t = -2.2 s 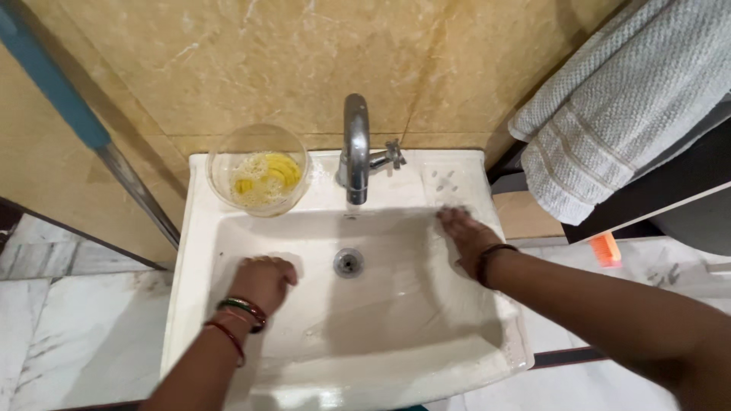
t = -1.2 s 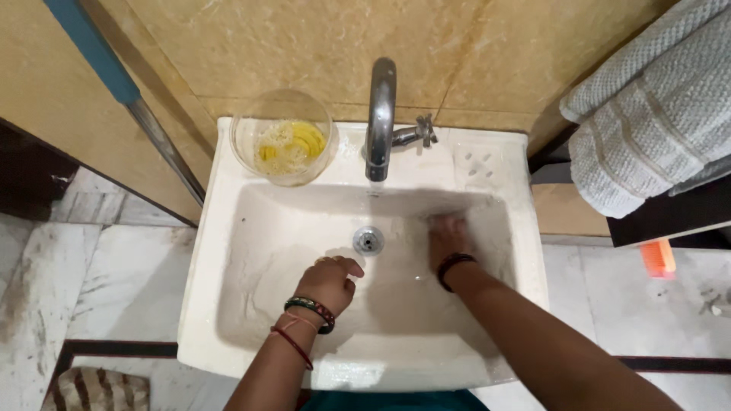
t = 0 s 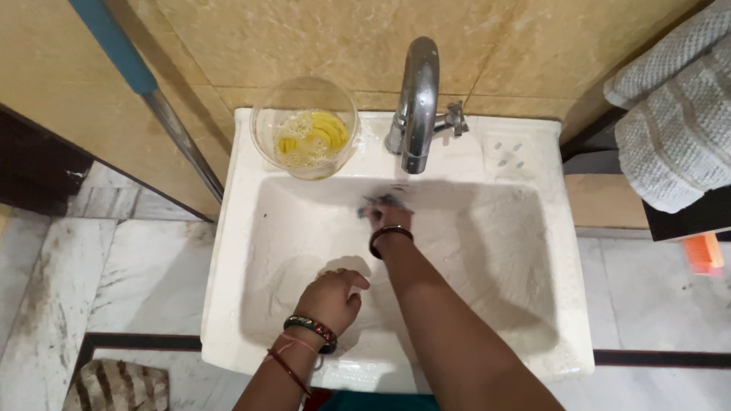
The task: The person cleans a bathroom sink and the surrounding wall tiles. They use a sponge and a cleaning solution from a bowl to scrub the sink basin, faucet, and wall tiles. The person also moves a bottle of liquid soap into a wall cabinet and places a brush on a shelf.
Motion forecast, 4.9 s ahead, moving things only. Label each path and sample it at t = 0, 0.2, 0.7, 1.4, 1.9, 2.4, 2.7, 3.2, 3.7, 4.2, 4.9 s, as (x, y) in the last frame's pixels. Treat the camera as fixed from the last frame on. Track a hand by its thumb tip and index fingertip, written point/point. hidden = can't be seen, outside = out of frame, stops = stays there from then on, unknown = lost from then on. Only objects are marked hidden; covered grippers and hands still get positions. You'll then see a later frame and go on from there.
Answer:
blue-grey scrub pad: (379, 207) (492, 197) (451, 192) (482, 169) (492, 133) (566, 272) (535, 172) (567, 322) (317, 356) (334, 360) (203, 336)
left hand: (355, 296)/(365, 285) (351, 286)/(360, 276) (365, 248)/(375, 234) (382, 239)/(390, 227) (433, 230)/(442, 216) (483, 254)/(494, 242) (510, 274)/(523, 262) (394, 334)/(415, 319) outside/(225, 407) outside (212, 372)/(194, 344)
right hand: (391, 201)/(397, 196) (471, 192)/(470, 191) (430, 196)/(451, 189) (484, 183)/(475, 179) (484, 158)/(486, 147) (559, 280)/(579, 263) (524, 189)/(528, 173) (564, 346)/(583, 305) (327, 379)/(325, 354) (344, 379)/(341, 366) (219, 398)/(200, 371)

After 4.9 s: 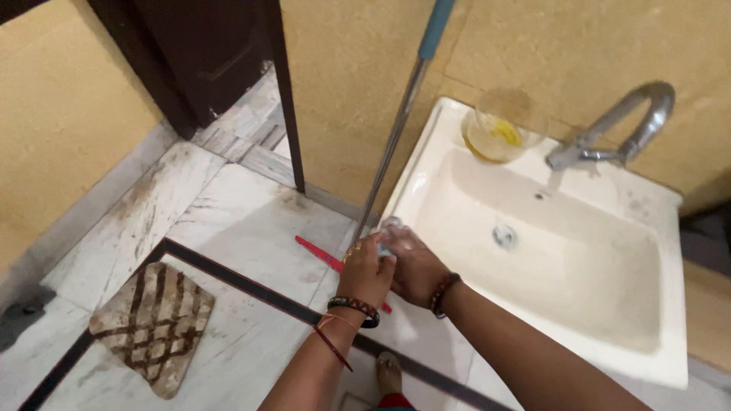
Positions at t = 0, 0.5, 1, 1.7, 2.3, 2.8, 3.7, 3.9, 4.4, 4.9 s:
blue-grey scrub pad: (391, 232) (455, 198) (521, 164) (496, 159) (486, 65) (456, 50) (478, 76) (466, 120) (496, 146) (503, 132)
clear plastic bowl of yellow cleaning solution: (503, 127) (503, 127) (500, 130) (492, 157) (467, 222) stops
left hand: (390, 258)/(381, 235) (431, 182)/(422, 166) (477, 139)/(458, 145) (468, 153)/(460, 157) (448, 208)/(444, 201) (444, 146)/(441, 133) (438, 126)/(440, 119) (440, 135)/(441, 128) (461, 128)/(466, 118) (497, 125)/(492, 123)
right hand: (383, 280)/(376, 256) (401, 203)/(393, 188) (512, 166)/(515, 158) (481, 148)/(489, 164) (485, 80)/(496, 41) (450, 72)/(458, 31) (482, 78)/(479, 72) (481, 115)/(488, 110) (502, 131)/(512, 142) (505, 135)/(504, 139)

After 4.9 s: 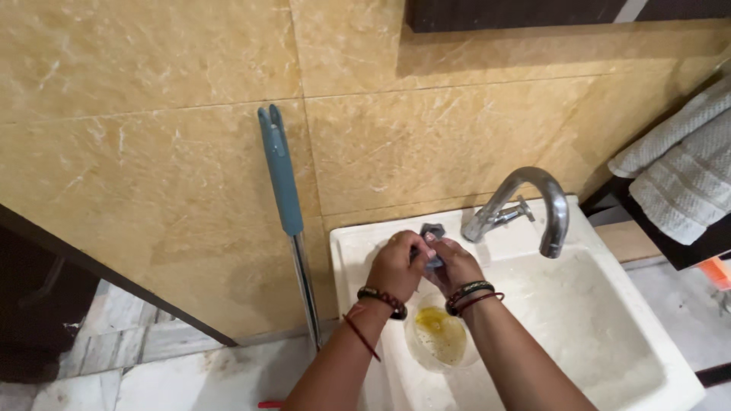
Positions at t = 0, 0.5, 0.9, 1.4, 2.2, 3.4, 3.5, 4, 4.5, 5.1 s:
blue-grey scrub pad: (432, 243) (432, 253) (441, 273) (439, 269) (334, 188) (237, 188) (275, 190) (229, 137) (191, 123) outside
floor squeegee with teal grip and red blade: (296, 240) (296, 240) (296, 240) (296, 240) (283, 240) (125, 260) (110, 263) outside stops
left hand: (426, 250)/(419, 248) (428, 258)/(421, 253) (443, 265)/(418, 244) (385, 257)/(371, 254) (293, 208)/(286, 214) (163, 217)/(113, 208) (129, 228)/(81, 216) (112, 174)/(92, 146) (132, 146)/(67, 120) outside
right hand: (433, 238)/(432, 239) (436, 250)/(433, 235) (447, 275)/(439, 248) (445, 243)/(438, 237) (338, 215)/(332, 209) (252, 215)/(222, 202) (276, 213)/(254, 194) (238, 180)/(211, 155) (230, 174)/(188, 151) outside

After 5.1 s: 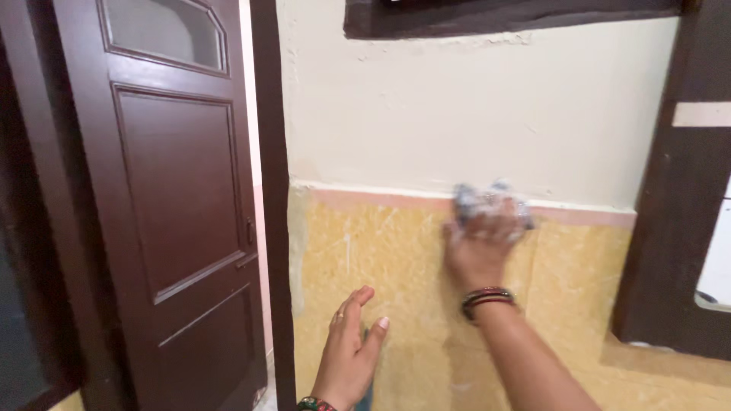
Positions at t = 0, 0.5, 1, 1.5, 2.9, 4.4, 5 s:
blue-grey scrub pad: (491, 207) (342, 188) (586, 216) (364, 194) (404, 285) (390, 380) (427, 384)
floor squeegee with teal grip and red blade: (365, 394) (365, 394) (365, 394) (365, 394) outside outside outside
left hand: (383, 320)/(367, 289) (339, 255)/(333, 240) (424, 254)/(428, 241) (332, 261)/(331, 245) outside/(394, 406) (286, 405)/outside (321, 393)/(304, 387)
right hand: (447, 222)/(476, 191) (325, 219)/(326, 190) (589, 234)/(599, 218) (348, 210)/(345, 188) (385, 313)/(385, 278) (383, 405)/(375, 373) outside/(411, 380)

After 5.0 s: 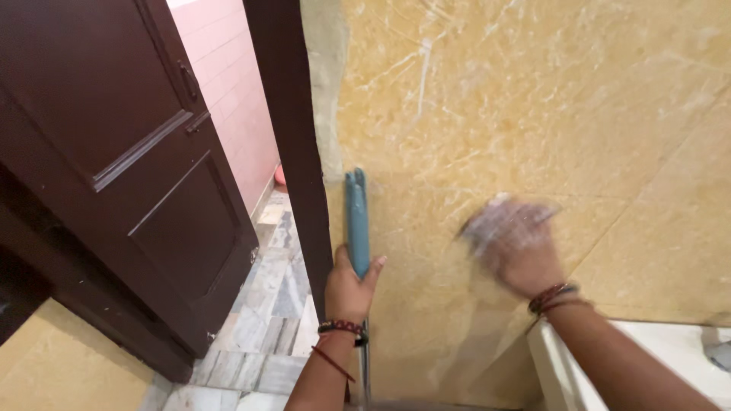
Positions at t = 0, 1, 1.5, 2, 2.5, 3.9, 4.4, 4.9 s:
blue-grey scrub pad: (500, 221) (453, 198) (612, 130) (634, 154) (666, 213) (595, 191) (678, 179) (460, 182)
left hand: (383, 256)/(357, 252) (434, 237)/(430, 217) (502, 220)/(500, 188) (544, 226)/(521, 184) (558, 251)/(546, 217) (524, 260)/(515, 226) (487, 251)/(481, 220) (424, 208)/(417, 188)
right hand: (486, 253)/(480, 221) (450, 233)/(428, 201) (550, 167)/(577, 127) (598, 188)/(607, 155) (664, 222)/(662, 213) (600, 203)/(601, 191) (670, 191)/(686, 184) (475, 206)/(473, 191)

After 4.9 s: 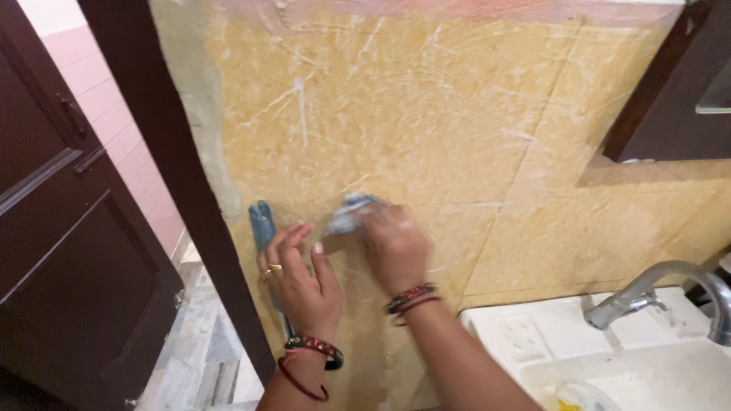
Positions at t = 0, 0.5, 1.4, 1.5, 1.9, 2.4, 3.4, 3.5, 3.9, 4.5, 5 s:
blue-grey scrub pad: (353, 213) (338, 220) (232, 241) (261, 301) (358, 180) (441, 252) (682, 199) (615, 203) (692, 203) (694, 207) (698, 196)
floor squeegee with teal grip and red blade: (278, 303) (282, 315) (242, 346) (240, 350) (239, 341) (234, 331) (234, 331) (234, 331) (234, 331) hidden hidden
left hand: (316, 247)/(306, 229) (280, 263)/(247, 246) (228, 278)/(196, 270) (223, 280)/(193, 273) (238, 286)/(194, 270) (303, 312)/(294, 285) (595, 274)/(598, 243) (623, 257)/(627, 226) (636, 246)/(633, 208) (667, 251)/(668, 214) (684, 249)/(691, 214)
right hand: (370, 234)/(365, 220) (344, 238)/(347, 222) (252, 264)/(239, 246) (262, 313)/(261, 301) (356, 208)/(356, 186) (450, 261)/(446, 247) (688, 192)/(703, 190) (619, 202)/(636, 192) (702, 199)/(711, 180) (704, 206)/(716, 190) (702, 208)/(711, 198)

